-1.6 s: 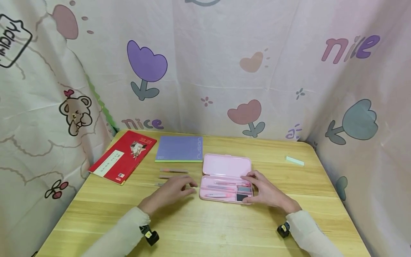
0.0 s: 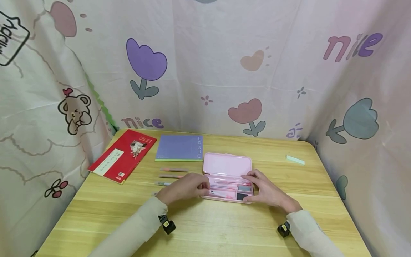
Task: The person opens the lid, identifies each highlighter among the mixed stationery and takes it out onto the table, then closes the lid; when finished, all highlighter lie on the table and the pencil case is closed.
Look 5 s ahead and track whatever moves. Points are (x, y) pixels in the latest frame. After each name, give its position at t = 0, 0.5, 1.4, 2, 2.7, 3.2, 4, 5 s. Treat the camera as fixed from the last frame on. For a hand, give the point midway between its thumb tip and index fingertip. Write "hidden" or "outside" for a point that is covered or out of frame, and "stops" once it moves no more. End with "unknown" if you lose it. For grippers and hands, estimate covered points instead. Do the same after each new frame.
white and pink highlighter: (221, 193) (212, 186) (166, 203) stops
left hand: (205, 195) (195, 187) (146, 205) (148, 207) (152, 202) (186, 185) (205, 188) (205, 184)

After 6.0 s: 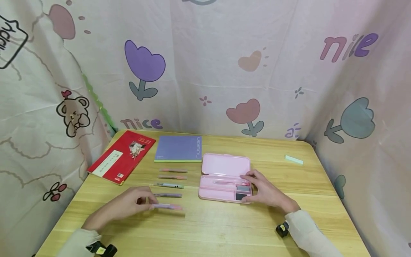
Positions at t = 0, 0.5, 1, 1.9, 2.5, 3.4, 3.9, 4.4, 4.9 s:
purple and pink highlighter: (167, 206) (163, 218) (162, 219) (165, 221) stops
pink pencil case: (225, 178) (225, 178) (225, 178) (225, 178) (225, 178) (226, 178) (227, 179) (226, 187) (227, 188)
left hand: (150, 208) (144, 220) (144, 222) (146, 208) (184, 179) (202, 181) (198, 173) (204, 176) (206, 191)
right hand: (237, 190) (237, 190) (237, 190) (237, 190) (237, 190) (248, 169) (246, 170) (246, 178) (240, 188)

